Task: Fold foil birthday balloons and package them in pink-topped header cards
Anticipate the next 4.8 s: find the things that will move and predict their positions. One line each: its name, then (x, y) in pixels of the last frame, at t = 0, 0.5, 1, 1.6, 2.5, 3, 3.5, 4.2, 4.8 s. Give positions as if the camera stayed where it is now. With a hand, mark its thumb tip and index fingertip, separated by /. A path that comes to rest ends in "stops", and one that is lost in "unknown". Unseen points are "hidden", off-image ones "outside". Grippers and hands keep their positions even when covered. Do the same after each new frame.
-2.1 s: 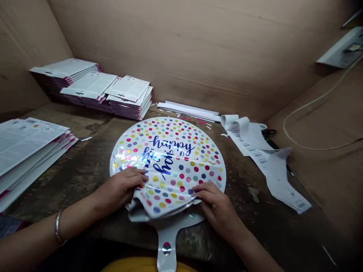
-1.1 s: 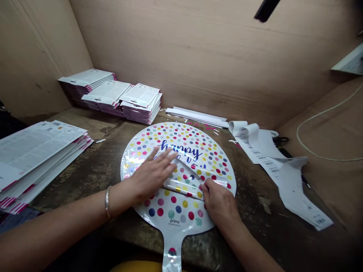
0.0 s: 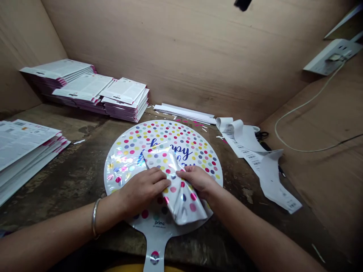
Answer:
polka-dot foil birthday balloon: (177, 185) (161, 208) (169, 178) (172, 174) (164, 192) (184, 180) (198, 172) (214, 182) (169, 182)
pink-topped header card package: hidden hidden hidden hidden hidden outside (81, 143) (159, 181) (141, 157)
left hand: (160, 189)/(171, 183) (149, 199)/(159, 202) (152, 182)/(148, 185) (157, 189)/(169, 181) (155, 180)/(161, 176) outside (58, 183)/(82, 158) (142, 195)/(162, 165) (154, 199)/(164, 156)
right hand: (179, 170)/(178, 177) (178, 207)/(167, 197) (180, 189)/(184, 199) (177, 197)/(174, 176) (171, 185)/(168, 171) unknown

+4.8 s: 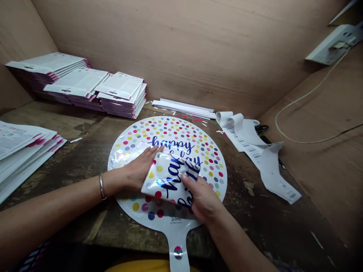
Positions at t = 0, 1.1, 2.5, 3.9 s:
polka-dot foil birthday balloon: (171, 178) (192, 181) hidden hidden
pink-topped header card package: (142, 153) (160, 174) (169, 176) (168, 178)
left hand: (157, 196)/(165, 152) (156, 198)/(168, 155) (158, 196)/(164, 186) (155, 199)/(164, 187)
right hand: (180, 173)/(180, 165) (196, 177)/(194, 177) (185, 200)/(178, 193) (172, 191)/(167, 192)

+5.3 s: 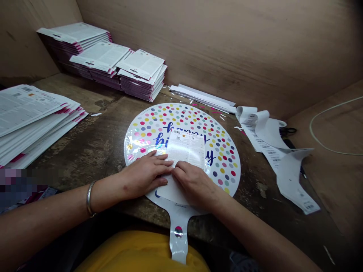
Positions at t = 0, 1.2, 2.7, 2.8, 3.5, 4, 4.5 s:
pink-topped header card package: (183, 165) (184, 166) (187, 158) (187, 159) (193, 156) (201, 161) (201, 162)
left hand: (166, 181)/(174, 171) (164, 180)/(175, 171) (178, 188)/(175, 191) (177, 184)/(171, 189) (178, 178)/(172, 143) (202, 182)/(198, 169) (202, 186)/(199, 174)
right hand: (177, 177)/(173, 178) (203, 176)/(199, 167) (193, 188)/(188, 188) (193, 186)/(193, 193) (207, 171)/(208, 172) (215, 195)/(215, 177) (219, 208)/(213, 205)

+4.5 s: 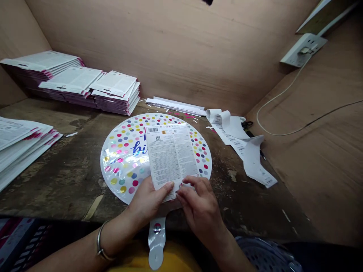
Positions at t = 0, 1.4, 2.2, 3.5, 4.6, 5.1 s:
pink-topped header card package: (171, 160) (117, 83) stops
polka-dot foil birthday balloon: (154, 156) hidden (166, 147) (167, 143) (169, 140) hidden
left hand: (174, 180)/(175, 172) (131, 115)/(136, 105) (156, 188)/(157, 192) (166, 162)/(159, 166) unknown

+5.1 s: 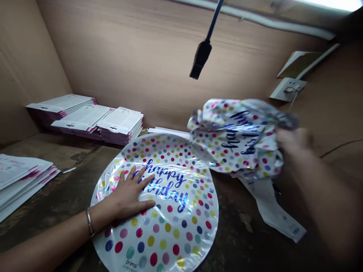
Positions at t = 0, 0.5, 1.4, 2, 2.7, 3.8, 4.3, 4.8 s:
polka-dot foil birthday balloon: hidden hidden (163, 199) (162, 196) (167, 179) (167, 179) (161, 184) (160, 184)
polka-dot foil birthday balloon: (158, 196) (158, 201) (162, 226) stops
left hand: (154, 202)/(155, 175) (158, 203)/(156, 175) (96, 224)/(117, 210) (102, 229)/(123, 222) (117, 179)/(114, 185) (120, 180)/(112, 186) (168, 225)/(174, 199) (169, 231)/(175, 203)

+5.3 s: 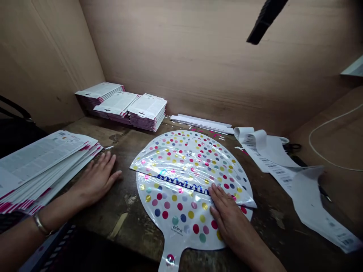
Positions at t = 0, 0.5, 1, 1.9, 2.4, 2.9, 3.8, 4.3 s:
polka-dot foil birthday balloon: (192, 171) (187, 164) (195, 188) (180, 209) (188, 166) (184, 174) (188, 176) (182, 173)
left hand: (125, 173)/(123, 156) (185, 187)/(189, 181) (179, 198)/(186, 192) (152, 195)/(163, 190) (157, 173)/(155, 177) (154, 180)/(160, 178) (186, 194)/(185, 168) (165, 168)/(168, 156)
right hand: (211, 206)/(208, 189) (237, 203)/(223, 188) (227, 256)/(208, 208) (218, 218)/(206, 203) (218, 187)/(219, 193) (215, 185)/(220, 193) (211, 196)/(214, 183) (188, 187)/(188, 171)

